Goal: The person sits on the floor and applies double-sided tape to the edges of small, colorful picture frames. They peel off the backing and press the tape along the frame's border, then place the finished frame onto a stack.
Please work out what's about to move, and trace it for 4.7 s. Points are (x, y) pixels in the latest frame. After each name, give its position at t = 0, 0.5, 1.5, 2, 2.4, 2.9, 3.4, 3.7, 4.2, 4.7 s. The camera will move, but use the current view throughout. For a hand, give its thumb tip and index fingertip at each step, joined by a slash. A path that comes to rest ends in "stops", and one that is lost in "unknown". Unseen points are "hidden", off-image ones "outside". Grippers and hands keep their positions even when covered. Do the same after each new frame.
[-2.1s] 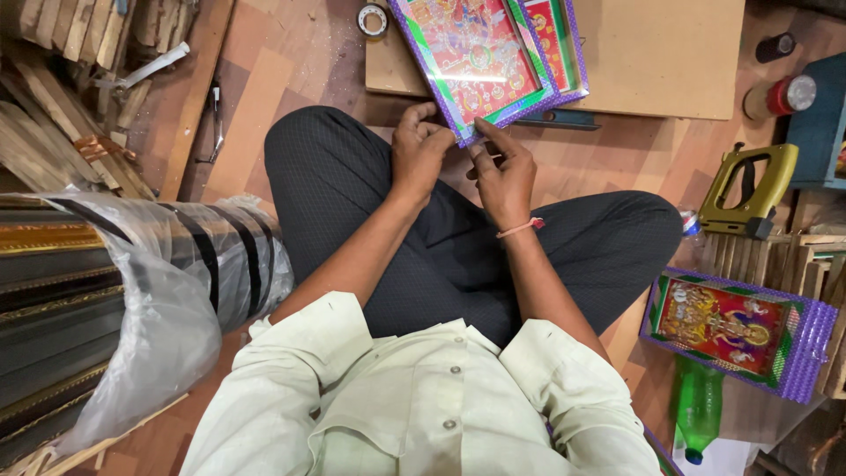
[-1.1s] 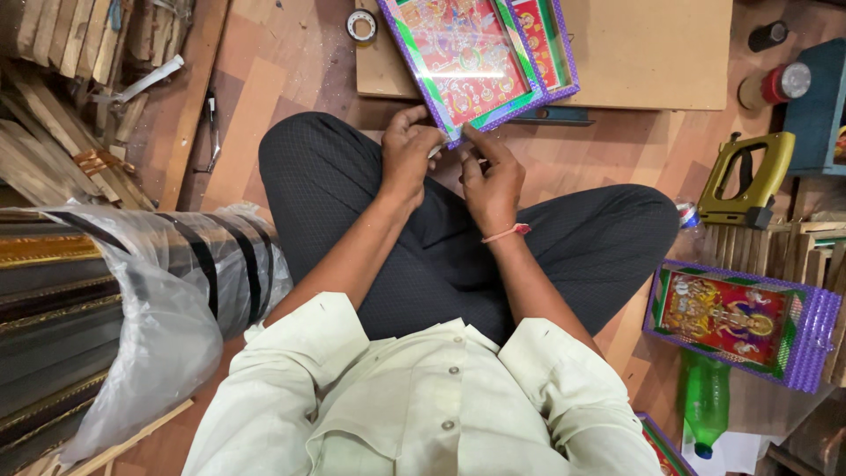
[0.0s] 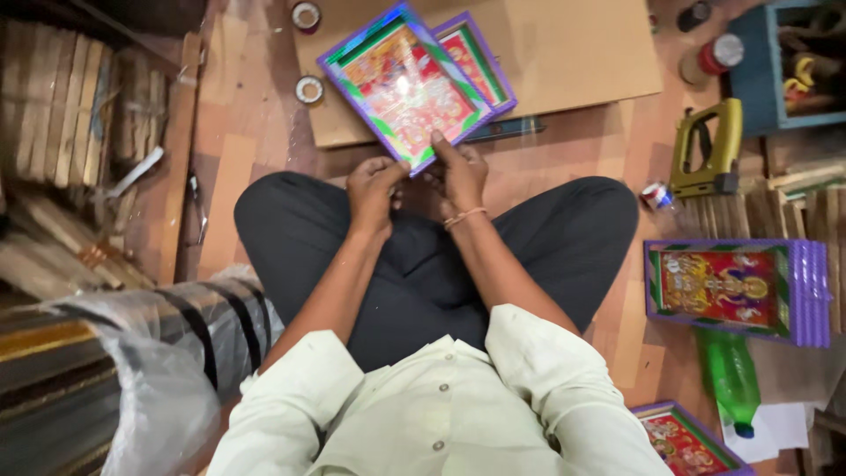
purple picture frame with green trim: (403, 89) (654, 122) (717, 280) stops
purple picture frame with green trim: (473, 63) (473, 63) (473, 63) (473, 63) (473, 63) (473, 63) (473, 63) (473, 63) (473, 63) (415, 79)
small roll of shiny green tape: hidden (369, 193) (417, 174) (424, 177) (426, 178) (425, 165) hidden hidden hidden hidden
left hand: (408, 164)/(402, 169) (369, 170)/(379, 154) (433, 195)/(406, 137) (444, 188)/(417, 131) (445, 189)/(419, 131) (431, 170)/(420, 171) (405, 151)/(391, 168) (405, 150)/(391, 167) (406, 151)/(391, 156) (408, 149)/(393, 152)
right hand: (438, 137)/(436, 147) (708, 182)/(739, 174) (626, 206)/(635, 198) (454, 166)/(444, 159) (452, 165)/(446, 162) (444, 159)/(444, 161) (522, 96)/(520, 97) (522, 96)/(518, 95) (520, 94)/(519, 95) (517, 90)/(522, 84)

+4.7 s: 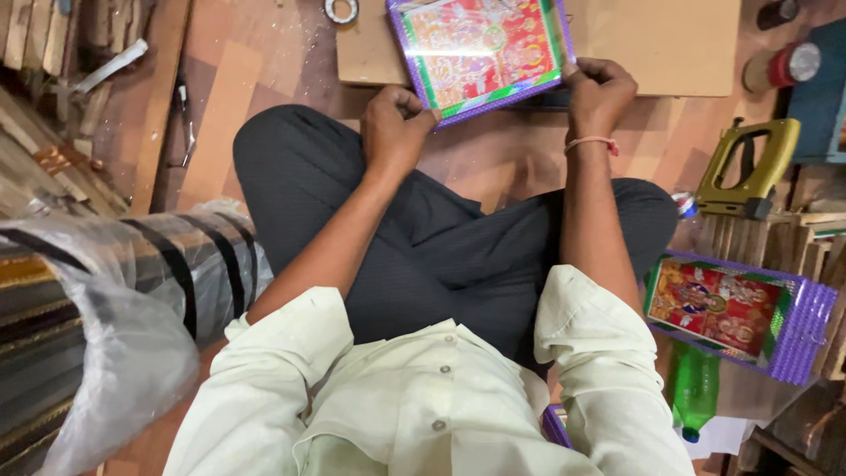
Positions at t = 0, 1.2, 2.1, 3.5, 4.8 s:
left hand: (437, 111)/(419, 111) (439, 111)/(414, 105) (430, 111)/(415, 100) (439, 6)/outside (474, 161)/(458, 91)
right hand: (569, 66)/(576, 60) (440, 105)/(532, 92) (483, 134)/(498, 101) (627, 86)/(652, 78) (488, 151)/(477, 143)

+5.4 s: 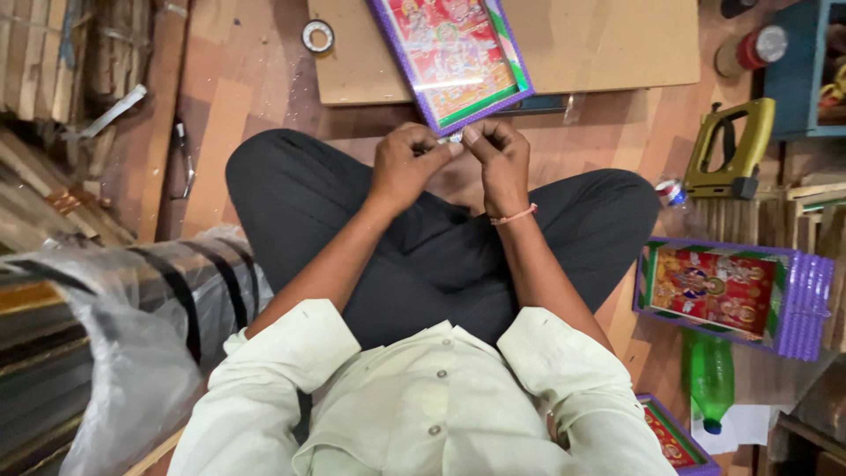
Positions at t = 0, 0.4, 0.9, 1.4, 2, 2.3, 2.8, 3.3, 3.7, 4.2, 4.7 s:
thin metal cutting blade: (571, 110) hidden hidden hidden hidden hidden hidden hidden (565, 102) (454, 139) (449, 142)
left hand: (452, 148)/(429, 156) (441, 125)/(419, 142) (441, 122)/(424, 123) (439, 123)/(423, 123) (439, 122)/(425, 121) (441, 123)/(427, 121) (438, 123)/(426, 122) (442, 116)/(428, 115) (442, 121)/(428, 116) (433, 123)/(429, 118) (425, 117)/(427, 116)
right hand: (471, 131)/(470, 132) (529, 86)/(530, 86) (530, 89)/(530, 89) (529, 87)/(530, 89) (522, 81)/(529, 75) (531, 78)/(533, 75) (526, 69)/(535, 67) (561, 68)/(610, 71) (583, 74)/(595, 62) (454, 139)/(456, 108) (448, 141)/(451, 111)

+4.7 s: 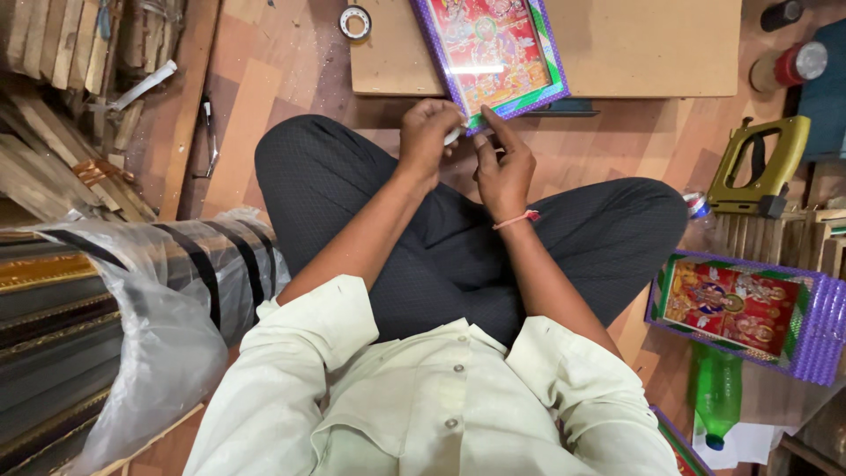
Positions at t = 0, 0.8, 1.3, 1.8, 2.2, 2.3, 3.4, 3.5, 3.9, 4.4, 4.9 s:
thin metal cutting blade: (480, 140) (600, 112) (600, 112) (600, 112) (600, 112) (600, 112) hidden hidden hidden hidden hidden
left hand: (455, 113)/(456, 112) outside (442, 113)/(435, 111) (487, 187)/(458, 115) (493, 188)/(456, 112) (495, 187)/(457, 112) (449, 128)/(429, 145) (449, 128)/(432, 146) (449, 129)/(431, 124) stops
right hand: (477, 139)/(482, 109) (483, 133)/(485, 135) (554, 65)/(546, 45) (513, 160)/(502, 152) (490, 170)/(485, 162) (486, 169)/(484, 164) (573, 53)/(572, 55) (573, 54)/(572, 55) (573, 56)/(573, 55) (573, 56)/(574, 54) (564, 53)/(581, 37)

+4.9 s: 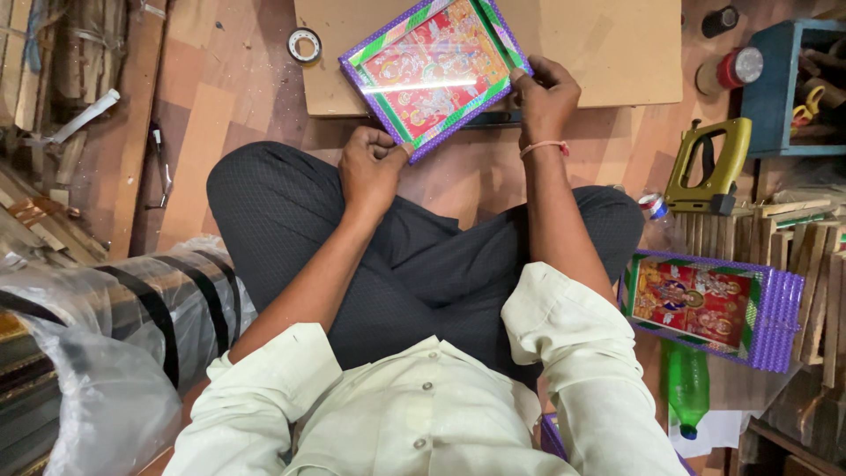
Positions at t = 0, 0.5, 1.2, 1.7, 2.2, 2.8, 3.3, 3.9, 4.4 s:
small roll of shiny green tape: hidden hidden hidden hidden hidden (407, 162) (374, 121) hidden hidden
thin metal cutting blade: hidden hidden hidden hidden hidden (428, 160) (540, 104) (555, 125) (555, 125)
left hand: (408, 146)/(392, 143) (410, 147)/(396, 142) (408, 148)/(397, 145) (411, 140)/(401, 139) (409, 142)/(400, 139) (405, 143)/(395, 135) (358, 73)/(358, 83) (392, 104)/(382, 112) (446, 179)/(414, 121)
right hand: (517, 68)/(531, 52) (528, 61)/(529, 58) (488, 77)/(543, 60) (556, 83)/(588, 91) (486, 130)/(499, 111) (429, 159)/(429, 133) (534, 102)/(553, 85) (459, 131)/(459, 115) (510, 129)/(510, 117)

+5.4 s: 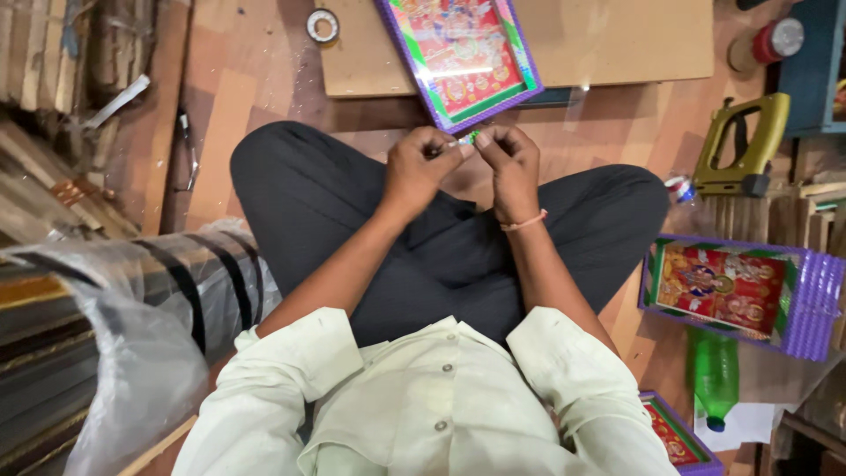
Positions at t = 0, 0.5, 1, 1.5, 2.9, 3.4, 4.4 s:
small roll of shiny green tape: (459, 140) (425, 129) (422, 131) hidden hidden hidden hidden
thin metal cutting blade: (579, 99) (579, 99) (579, 99) (579, 99) (579, 99) (539, 114) (460, 144)
left hand: (463, 148)/(446, 147) (447, 126)/(427, 139) (448, 127)/(429, 122) (448, 124)/(430, 121) (451, 117)/(433, 121) (448, 118)/(433, 117) (434, 121)/(430, 111)
right hand: (481, 138)/(480, 141) (536, 87)/(535, 87) (538, 87)/(538, 91) (536, 87)/(551, 79) (452, 115)/(550, 83) (553, 61)/(559, 64) (459, 145)/(465, 106)

